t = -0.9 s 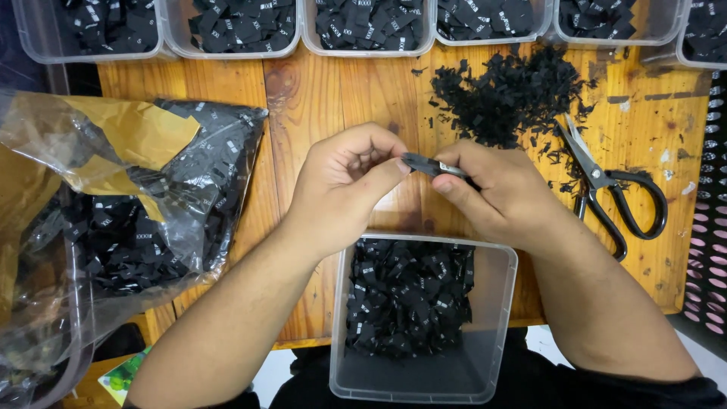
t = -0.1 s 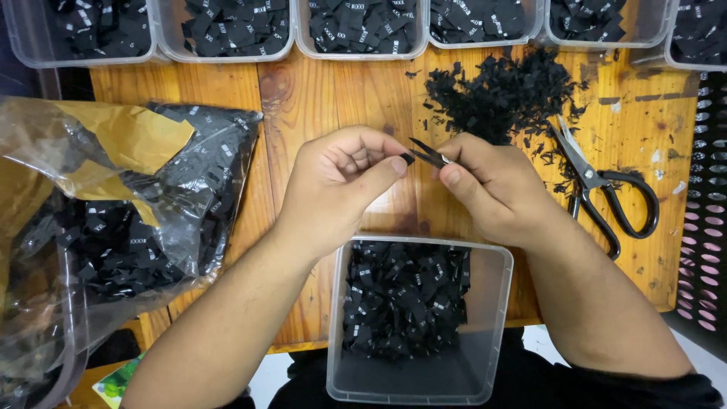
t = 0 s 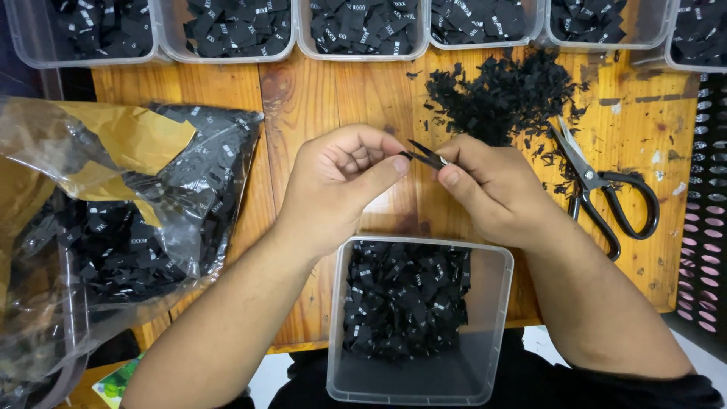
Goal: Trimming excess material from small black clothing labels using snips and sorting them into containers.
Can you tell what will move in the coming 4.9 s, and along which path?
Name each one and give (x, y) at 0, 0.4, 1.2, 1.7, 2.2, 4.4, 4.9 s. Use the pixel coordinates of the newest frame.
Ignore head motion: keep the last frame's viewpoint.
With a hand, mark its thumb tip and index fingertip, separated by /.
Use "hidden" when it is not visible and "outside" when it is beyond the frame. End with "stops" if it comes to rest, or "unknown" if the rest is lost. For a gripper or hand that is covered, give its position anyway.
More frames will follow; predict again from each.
black thread snips: (441, 161) (437, 166) (436, 161) (458, 159) (656, 50) hidden (506, 189)
small black clothing label: (406, 156) (406, 157) (408, 155) (490, 105) (584, 47) hidden hidden
left hand: (406, 164)/(403, 155) (406, 164)/(402, 155) (407, 163)/(404, 153) (424, 180)/(425, 154) (423, 173)/(429, 166) (449, 303)/(445, 309) (429, 270)/(430, 240)
right hand: (445, 172)/(433, 172) (439, 177)/(431, 175) (441, 170)/(434, 172) (432, 168)/(436, 170) (608, 44)/(607, 58) (572, 111)/(576, 183) (464, 193)/(457, 191)

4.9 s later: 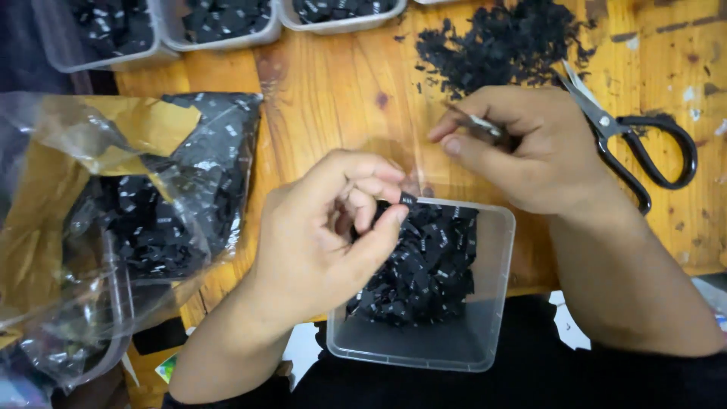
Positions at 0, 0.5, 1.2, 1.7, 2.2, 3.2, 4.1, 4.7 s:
black thread snips: (486, 128) (494, 106) (501, 99) (504, 103) (498, 106) (491, 103) (472, 141) (449, 99)
small black clothing label: (408, 200) (369, 160) hidden hidden hidden hidden hidden hidden
small black clothing label: hidden hidden hidden hidden hidden (395, 202) (422, 168) (402, 110)
left hand: (402, 210)/(397, 177) (362, 169)/(353, 156) (254, 85)/(278, 64) (384, 247)/(405, 244) (427, 257)/(409, 260) (395, 210)/(376, 227) (401, 183)/(401, 186) (410, 128)/(406, 99)
right hand: (444, 138)/(437, 137) (454, 110)/(445, 108) (457, 97)/(448, 99) (459, 96)/(456, 100) (459, 100)/(452, 107) (452, 100)/(443, 101) (426, 161)/(432, 165) (411, 108)/(420, 114)

